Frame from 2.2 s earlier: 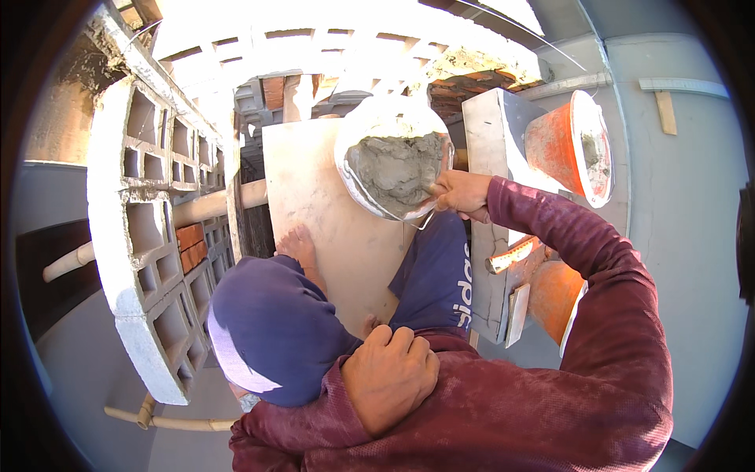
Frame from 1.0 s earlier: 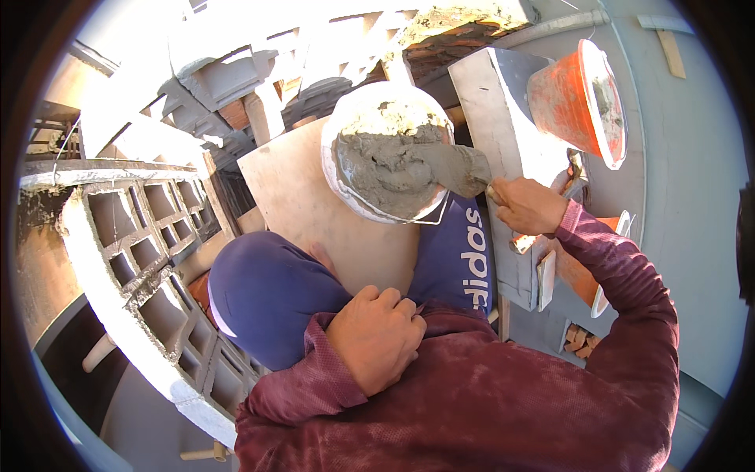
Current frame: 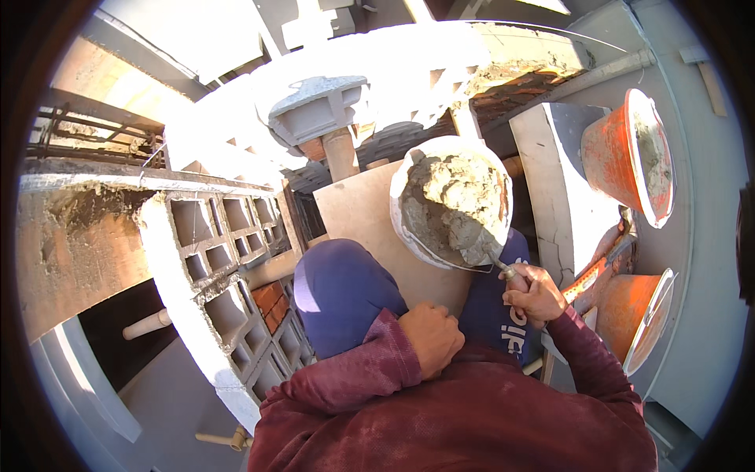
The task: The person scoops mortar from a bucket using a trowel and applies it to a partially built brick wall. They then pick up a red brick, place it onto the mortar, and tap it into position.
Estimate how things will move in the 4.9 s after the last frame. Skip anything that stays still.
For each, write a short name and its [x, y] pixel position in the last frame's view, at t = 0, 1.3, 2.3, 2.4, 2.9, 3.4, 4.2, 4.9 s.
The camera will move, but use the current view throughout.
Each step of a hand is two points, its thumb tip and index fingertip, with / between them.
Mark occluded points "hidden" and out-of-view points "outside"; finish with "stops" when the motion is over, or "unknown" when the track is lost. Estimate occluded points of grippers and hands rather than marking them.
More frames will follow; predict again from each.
steel trowel with reddish handle: [481, 248] [216, 84] [214, 144] [198, 147] [232, 123] [239, 149] [484, 193] [517, 213]
left hand: [442, 361]/[439, 345] [467, 334]/[463, 335] [472, 335]/[468, 332] [473, 336]/[469, 332] [472, 339]/[467, 336] [467, 340]/[464, 338] [442, 354]/[436, 345] [469, 355]/[475, 346]
right hand: [506, 297]/[503, 281] [279, 119]/[278, 100] [251, 151]/[277, 153] [229, 163]/[253, 157] [253, 149]/[277, 140] [279, 167]/[296, 155] [532, 216]/[529, 202] [544, 250]/[553, 245]

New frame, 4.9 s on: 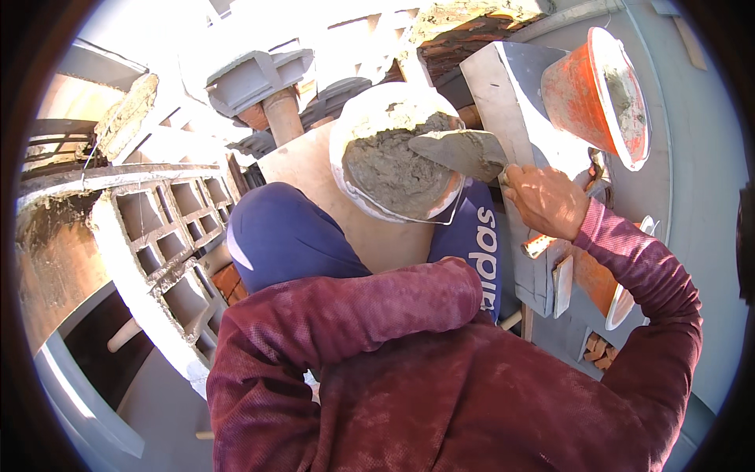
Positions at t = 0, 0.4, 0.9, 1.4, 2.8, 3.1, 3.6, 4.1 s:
steel trowel with reddish handle: [474, 157] [433, 182] [418, 191] [401, 130] [233, 81] [225, 79] [272, 74] [430, 141]
left hand: [438, 315]/[443, 305] [433, 320]/[438, 311] [436, 319]/[439, 308] [452, 314]/[453, 303] [477, 308]/[475, 303] [461, 314]/[460, 308] [445, 326]/[444, 322] [439, 327]/[439, 321]
right hand: [507, 196]/[518, 190] [465, 207]/[476, 207] [454, 219]/[455, 218] [471, 167]/[463, 156] [268, 98]/[284, 107] [270, 121]/[279, 100] [309, 106]/[325, 100] [467, 231]/[474, 186]

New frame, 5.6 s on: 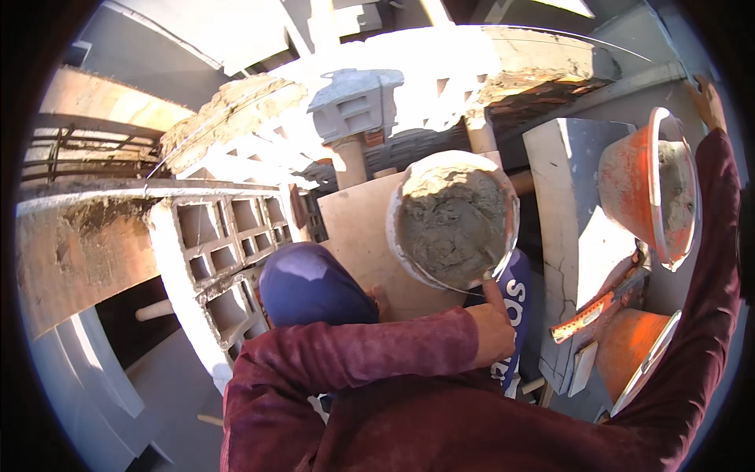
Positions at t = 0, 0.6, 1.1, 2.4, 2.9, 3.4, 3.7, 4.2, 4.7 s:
thin white string line: [366, 50] [366, 50] [458, 38] [449, 42] [454, 46] [444, 56] [446, 56] [439, 52] [421, 57]
left hand: [487, 353]/[487, 348] [597, 143]/[596, 142] [622, 58]/[624, 49] [643, 59]/[646, 55] [625, 62]/[623, 57] [619, 65]/[620, 62] [617, 65]/[616, 61] [623, 68]/[617, 60] [619, 67]/[618, 67]

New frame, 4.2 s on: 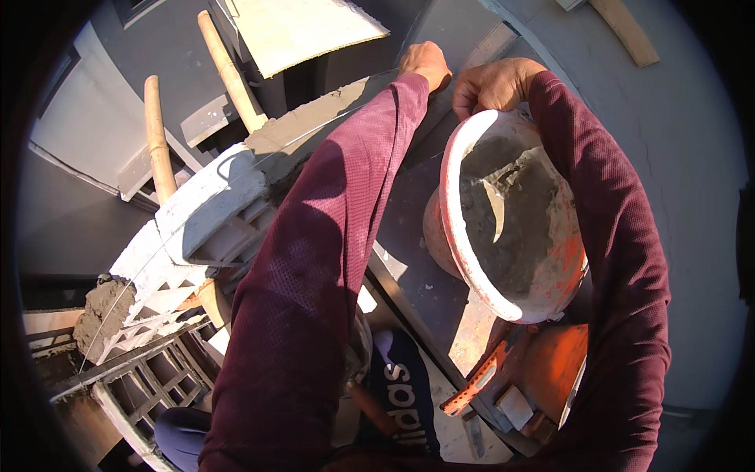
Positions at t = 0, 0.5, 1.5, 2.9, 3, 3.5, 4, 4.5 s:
thin white string line: [245, 165] [232, 178] [246, 166] [224, 172] [197, 197] [161, 227] [153, 242] [135, 253]
left hand: [446, 73]/[438, 67] [439, 75]/[440, 75] [456, 69]/[440, 59] [462, 85]/[454, 61] [454, 82]/[449, 63] [437, 67]/[448, 67] [449, 67]/[455, 67] [443, 63]/[445, 68]
right hand: [476, 130]/[472, 129] [432, 93]/[428, 94] [440, 41]/[442, 38] [529, 54]/[527, 35] [530, 54]/[529, 34] [534, 56]/[533, 35] stops

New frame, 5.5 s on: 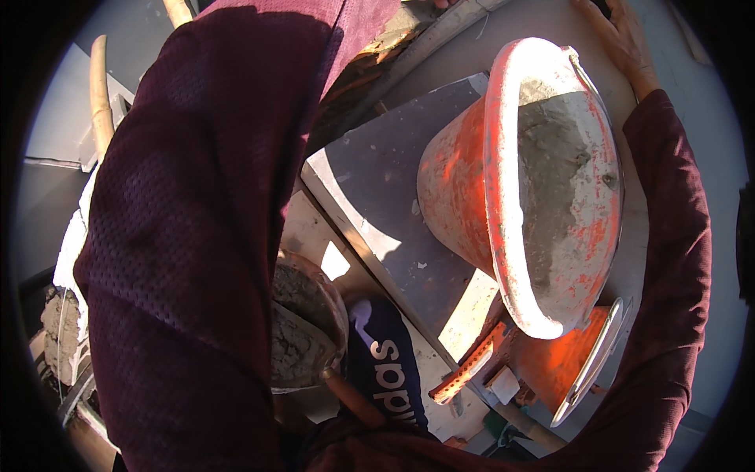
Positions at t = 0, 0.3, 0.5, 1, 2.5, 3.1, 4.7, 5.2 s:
steel trowel with reddish handle: [311, 359] [311, 359] [311, 359] [311, 359] [47, 278] [39, 271] [288, 377] [284, 381]
thin white string line: [71, 271] [69, 273] [65, 389] stops
left hand: outside outside [450, 19]/outside [381, 455]/[372, 435] [400, 372]/[401, 362] [386, 395]/[388, 380] [355, 444]/[359, 426] [364, 442]/[370, 422]
right hand: outside [581, 2]/outside outside [411, 393]/[401, 362] unknown

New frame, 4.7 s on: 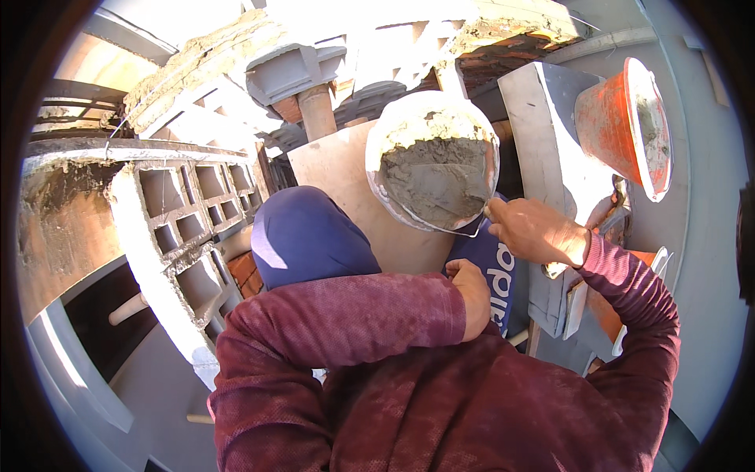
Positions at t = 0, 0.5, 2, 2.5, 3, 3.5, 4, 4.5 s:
steel trowel with reddish handle: [454, 192] [448, 197] [228, 112] [343, 116] [502, 184] [463, 212] [455, 187] [452, 190]
left hand: [449, 317]/[455, 302] [453, 322]/[461, 306] [485, 302]/[484, 291] [470, 319]/[476, 300] [449, 325]/[452, 310] [457, 322]/[459, 307] [456, 320]/[463, 303] [457, 321]/[465, 304]
right hand: [495, 229]/[499, 218] [493, 221]/[501, 231] [271, 138]/[284, 140] [440, 167]/[436, 140] [546, 216]/[551, 205] [504, 194]/[507, 216] [497, 199]/[513, 218] [492, 202]/[511, 204]

